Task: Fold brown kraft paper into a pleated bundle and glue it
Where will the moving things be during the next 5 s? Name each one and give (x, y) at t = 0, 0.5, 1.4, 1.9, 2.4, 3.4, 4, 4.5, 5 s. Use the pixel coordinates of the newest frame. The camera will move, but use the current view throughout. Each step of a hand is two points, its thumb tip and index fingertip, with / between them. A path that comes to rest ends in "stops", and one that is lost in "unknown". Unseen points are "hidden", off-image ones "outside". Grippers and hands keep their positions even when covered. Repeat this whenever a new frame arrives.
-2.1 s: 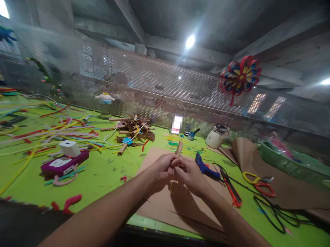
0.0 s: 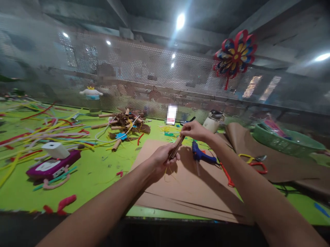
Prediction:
pleated brown kraft paper bundle: (176, 147) (177, 145) (171, 137) (162, 130) (163, 130) (171, 145) (173, 145) (177, 143) (178, 143)
blue hot glue gun: (201, 155) (201, 155) (201, 155) (201, 155) (201, 155) (199, 151) (201, 147) (200, 147) (203, 145)
thin yellow string: (173, 163) (172, 162) (168, 160) (163, 152) (163, 158) (168, 163) (168, 164) (169, 164) (170, 164)
left hand: (178, 145)/(181, 151) (180, 146)/(183, 149) (174, 141)/(177, 142) (166, 133)/(169, 134) (166, 133)/(169, 133) (173, 152)/(174, 150) (176, 152)/(178, 149) (179, 149)/(181, 149) (180, 150)/(182, 149)
right hand: (181, 133)/(183, 136) (182, 133)/(185, 135) (179, 128)/(180, 131) (170, 134)/(169, 139) unknown

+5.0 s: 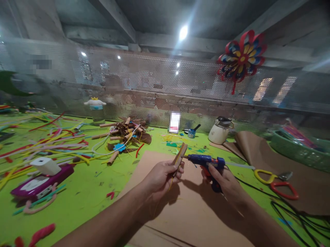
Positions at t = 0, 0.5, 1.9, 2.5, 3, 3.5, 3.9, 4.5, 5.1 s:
blue hot glue gun: (209, 163) (208, 165) (210, 165) (214, 161) (214, 160) (218, 156) stops
right hand: (209, 166)/(204, 177) (208, 169)/(207, 183) (210, 168)/(204, 177) (215, 164)/(211, 174) (215, 163)/(211, 175) (219, 159)/(212, 167) (218, 162)/(212, 170) (221, 160)/(214, 168) (218, 161)/(214, 172)

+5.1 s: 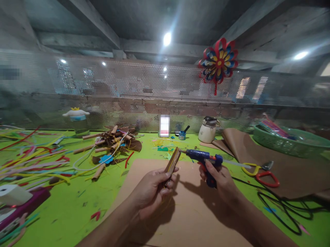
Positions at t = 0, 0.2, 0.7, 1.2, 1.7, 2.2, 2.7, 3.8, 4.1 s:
blue hot glue gun: (206, 158) (206, 159) (206, 160) (208, 158) (205, 160) (203, 166) (201, 170) (212, 155) (208, 160)
thin yellow string: hidden hidden hidden hidden hidden hidden (149, 222) (163, 210) (164, 212)
right hand: (206, 163)/(204, 174) (206, 163)/(202, 171) (207, 163)/(202, 173) (208, 162)/(204, 170) (208, 163)/(200, 168) (204, 168)/(198, 174) (202, 174)/(198, 184) (212, 157)/(206, 164) (210, 164)/(204, 170)

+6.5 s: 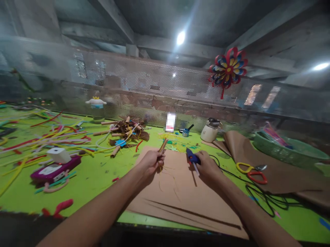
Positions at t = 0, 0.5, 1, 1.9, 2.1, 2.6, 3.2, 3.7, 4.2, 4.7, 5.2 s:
pleated brown kraft paper bundle: (161, 151) (174, 151) (177, 153) (176, 156) (177, 156) (178, 158) (177, 158) (177, 158) (177, 157) (176, 160) (175, 160)
blue hot glue gun: (192, 158) (202, 165) stops
thin yellow string: (162, 178) (165, 181) (170, 183) (173, 178) (174, 178) (174, 181) (173, 182) (173, 181) (174, 180) (172, 184) (171, 186)
left hand: (165, 155)/(166, 152) (175, 158)/(179, 157) (174, 164)/(179, 163) (178, 156)/(176, 164) (178, 156)/(177, 164) (179, 159)/(178, 166) stops
right hand: (198, 163)/(194, 159) (186, 145)/(187, 143) (179, 147)/(185, 140) (179, 147)/(179, 146) (181, 147)/(180, 147) (184, 148)/(183, 145) (178, 152)/(183, 141) (183, 146)/(183, 143) (183, 148)/(184, 142) (181, 151)/(185, 142) (177, 154)/(182, 143)

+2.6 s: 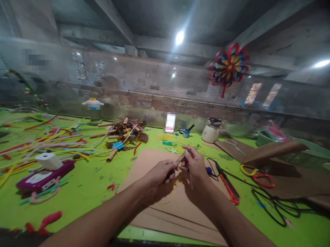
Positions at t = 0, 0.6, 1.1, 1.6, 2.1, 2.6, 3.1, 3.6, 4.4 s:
pleated brown kraft paper bundle: (178, 162) (177, 162) (176, 162) (177, 161) (176, 164) (175, 164) (175, 164) (157, 149) (157, 148)
thin yellow string: (173, 188) (172, 189) (173, 188) (173, 187) (171, 192) (171, 194) (172, 194) (159, 159) (160, 169)
left hand: (178, 163)/(178, 170) (177, 161)/(177, 170) (177, 162)/(178, 169) (178, 163)/(178, 170) (178, 163)/(178, 171) (178, 163)/(178, 172) (178, 163)/(180, 168) (159, 148)/(162, 149) (159, 147)/(158, 146)
right hand: (184, 151)/(183, 148) (178, 156)/(183, 144) (183, 149)/(183, 145) (183, 151)/(184, 144) (180, 154)/(185, 144) (176, 158)/(181, 145) (183, 151)/(184, 146) (168, 166)/(173, 153) (161, 179)/(160, 182)

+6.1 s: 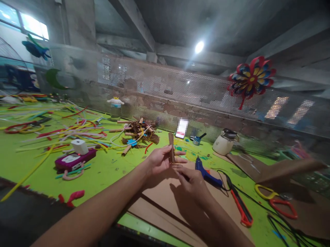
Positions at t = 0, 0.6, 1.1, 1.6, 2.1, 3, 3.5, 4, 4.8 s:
pleated brown kraft paper bundle: (172, 150) (172, 150) (173, 153) (174, 156) (176, 166) (179, 169) (179, 169) (179, 169) (178, 172)
blue hot glue gun: (206, 174) (206, 174) (206, 174) (205, 171) (212, 167) (202, 175) (203, 176) (202, 178) (204, 180)
thin yellow string: (174, 165) (172, 168) (182, 159) (187, 175) (216, 192) (214, 199) (211, 205) (212, 207) (218, 205)
left hand: (172, 146)/(180, 150) (173, 148)/(183, 152) (174, 152)/(181, 156) (175, 154)/(182, 161) (177, 162)/(181, 168) (180, 166)/(185, 172) (180, 167)/(186, 174) (180, 168)/(186, 176) (181, 169)/(186, 178)
right hand: (178, 174)/(174, 178) (174, 176)/(173, 183) (206, 162)/(203, 166) (207, 177)/(205, 172) (210, 174)/(204, 174) (206, 182)/(200, 177) (209, 187)/(201, 177) (208, 188)/(201, 179) (209, 192)/(203, 186)

